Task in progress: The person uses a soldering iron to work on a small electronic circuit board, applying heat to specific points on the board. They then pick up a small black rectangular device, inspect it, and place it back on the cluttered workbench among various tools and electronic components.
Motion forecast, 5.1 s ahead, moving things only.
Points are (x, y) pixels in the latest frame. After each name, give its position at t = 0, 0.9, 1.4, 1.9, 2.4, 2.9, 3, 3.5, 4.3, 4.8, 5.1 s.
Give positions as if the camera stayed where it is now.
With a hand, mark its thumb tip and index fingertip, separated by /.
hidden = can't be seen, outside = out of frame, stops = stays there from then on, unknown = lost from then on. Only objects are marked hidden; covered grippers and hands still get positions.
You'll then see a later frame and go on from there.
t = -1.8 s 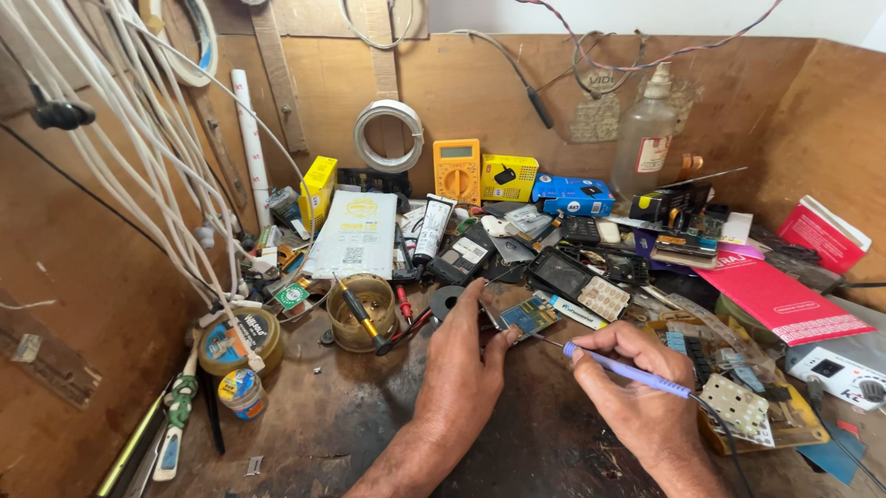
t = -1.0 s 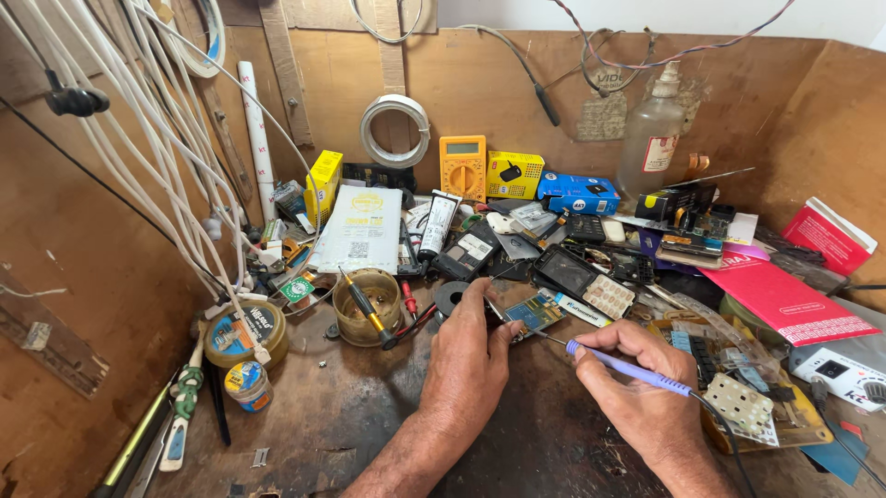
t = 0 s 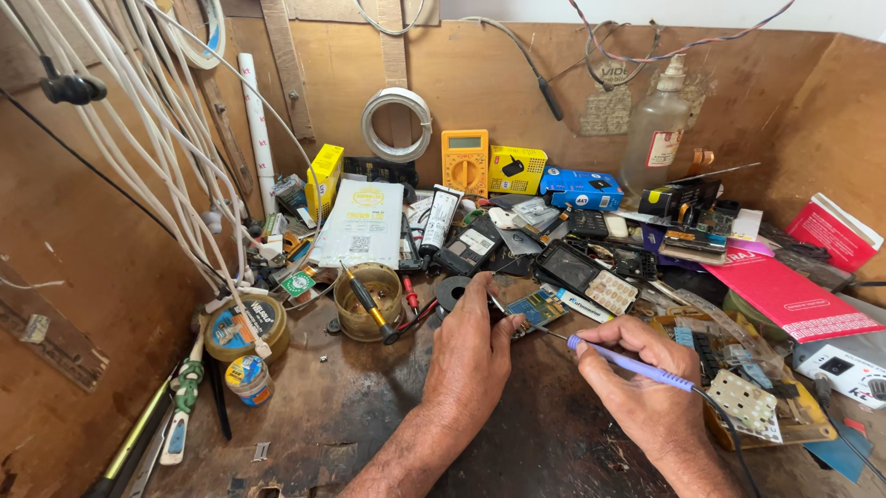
left hand: (516, 314)/(486, 274) (512, 323)/(489, 279) (512, 324)/(488, 277) (522, 319)/(495, 294) (525, 299)/(503, 299) (514, 299)/(509, 301) (514, 302)/(512, 305) (510, 309)/(508, 295) (525, 302)/(510, 285) (531, 294)/(508, 281) (530, 294)/(506, 280)

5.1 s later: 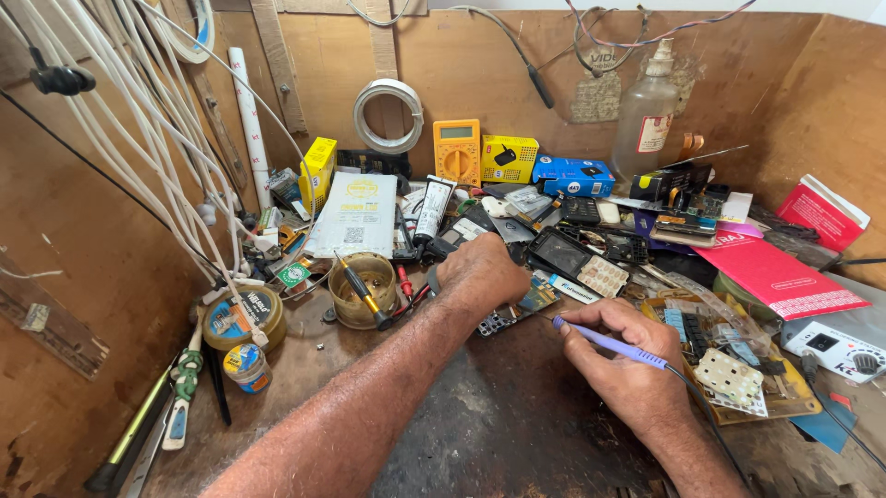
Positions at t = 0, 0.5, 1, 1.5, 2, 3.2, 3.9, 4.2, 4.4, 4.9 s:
purple soldering iron: (602, 340) (600, 339) (601, 340) (602, 341) (599, 341) (602, 345) (608, 349) (630, 338) (661, 321) (675, 319)
right hand: (567, 333)/(567, 319) (565, 334)/(567, 320) (565, 333)/(567, 321) (566, 333)/(565, 320) (565, 335)/(563, 318) (565, 338)/(565, 322) (572, 341)/(574, 330) (595, 326)/(589, 317) (638, 304)/(627, 297) (663, 300)/(652, 301)

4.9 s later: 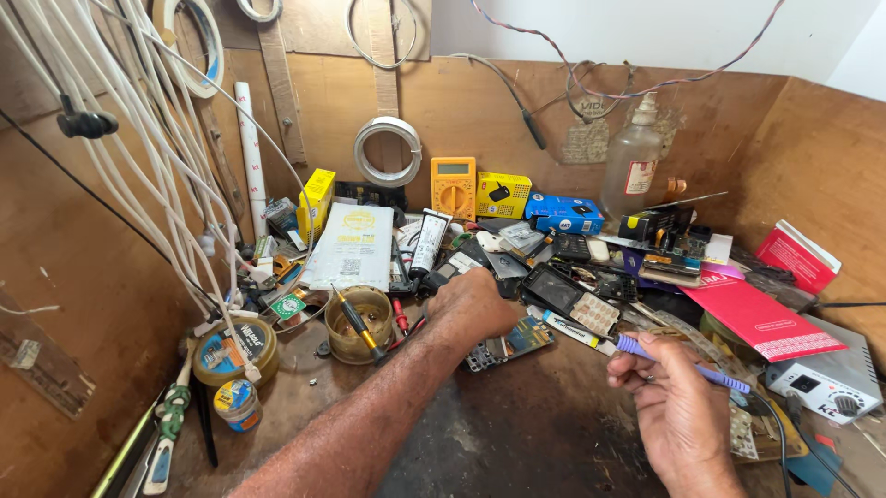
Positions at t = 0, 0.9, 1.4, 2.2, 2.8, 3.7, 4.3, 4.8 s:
purple soldering iron: (664, 360) (603, 380) (597, 380) stops
right hand: (653, 340)/(641, 341) (561, 372)/(564, 355) (556, 376)/(557, 358) stops

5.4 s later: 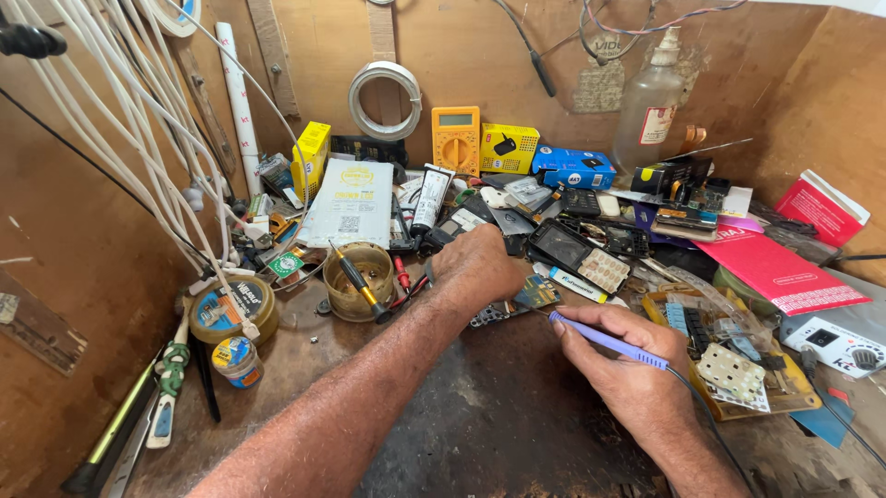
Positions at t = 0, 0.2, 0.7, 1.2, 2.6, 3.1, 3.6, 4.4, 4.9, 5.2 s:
purple soldering iron: (601, 338) (601, 338) (601, 341) (603, 343) (616, 340) (620, 333) (629, 332) (611, 341) stops
left hand: (524, 275)/(495, 262) (522, 279)/(495, 265) (524, 276)/(494, 263) (525, 280)/(495, 263) (506, 281)/(490, 268) (487, 299)/(490, 279) (510, 329)/(497, 274) (506, 316)/(490, 258) (502, 319)/(480, 277) (507, 299)/(479, 283)
right hand: (559, 333)/(561, 314) (560, 334)/(560, 314) (561, 335)/(562, 315) (562, 335)/(564, 317) (574, 325)/(576, 310) (581, 320)/(584, 305) (590, 316)/(594, 299) (568, 330)/(570, 317) stops

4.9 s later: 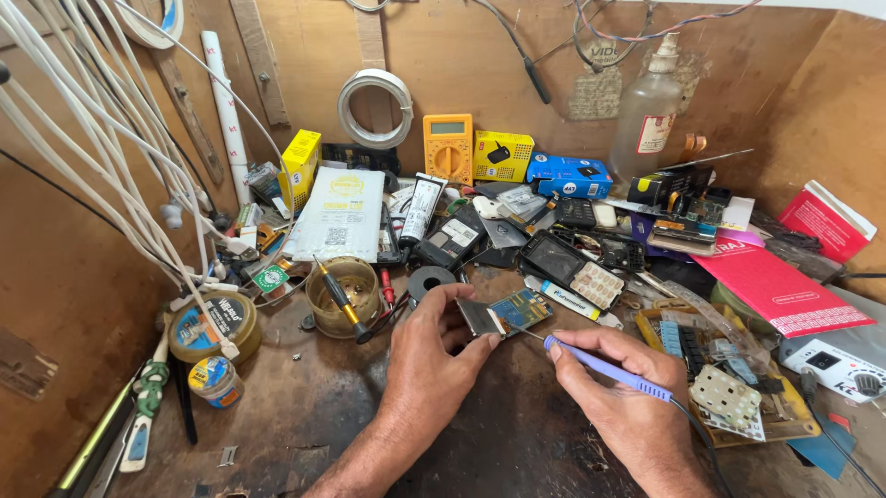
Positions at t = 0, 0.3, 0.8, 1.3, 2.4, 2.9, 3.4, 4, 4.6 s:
left hand: (490, 340)/(469, 296) (495, 320)/(468, 301) (499, 303)/(471, 305) (494, 315)/(474, 299) (514, 301)/(475, 286) (497, 307)/(478, 293) (490, 307)/(481, 289) (496, 304)/(479, 294) (491, 302)/(484, 285)

